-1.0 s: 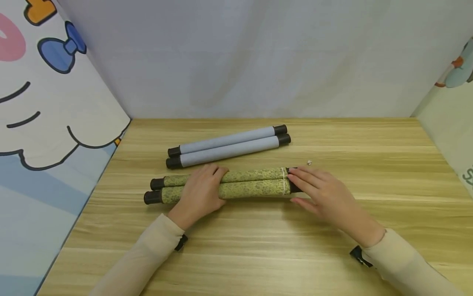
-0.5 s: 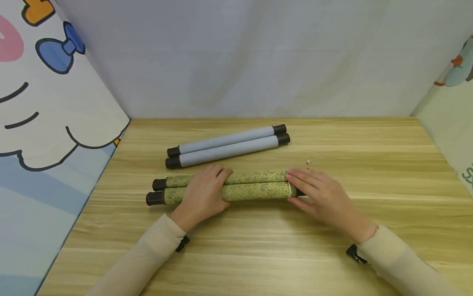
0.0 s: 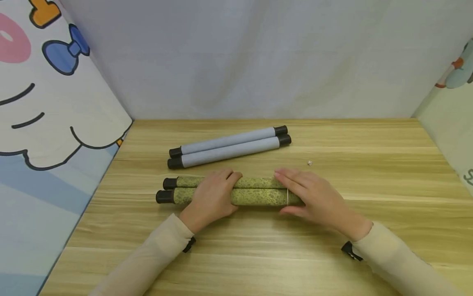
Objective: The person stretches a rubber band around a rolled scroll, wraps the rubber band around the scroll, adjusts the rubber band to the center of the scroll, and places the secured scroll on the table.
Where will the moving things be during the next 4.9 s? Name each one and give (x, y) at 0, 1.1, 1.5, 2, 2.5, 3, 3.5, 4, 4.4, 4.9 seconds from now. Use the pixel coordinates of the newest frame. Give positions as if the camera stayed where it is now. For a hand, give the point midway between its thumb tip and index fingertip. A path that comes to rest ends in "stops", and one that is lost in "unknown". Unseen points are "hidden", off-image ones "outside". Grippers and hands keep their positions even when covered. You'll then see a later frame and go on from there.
green patterned rolled scroll: (238, 191) (235, 189) (242, 192) (235, 189) (249, 193) (249, 192) (258, 194) (252, 194) (260, 197) (256, 196)
white rubber band: (287, 192) (285, 189) (282, 198) (276, 189) (278, 197) (277, 191) (277, 197) (270, 194) (272, 200) (268, 197)
left hand: (237, 189) (235, 188) (239, 189) (236, 184) (245, 184) (238, 189) (238, 190) (234, 190) (241, 193) (239, 193)
right hand: (271, 192) (278, 189) (266, 192) (277, 188) (261, 191) (273, 188) (261, 192) (272, 191) (258, 195) (263, 194)

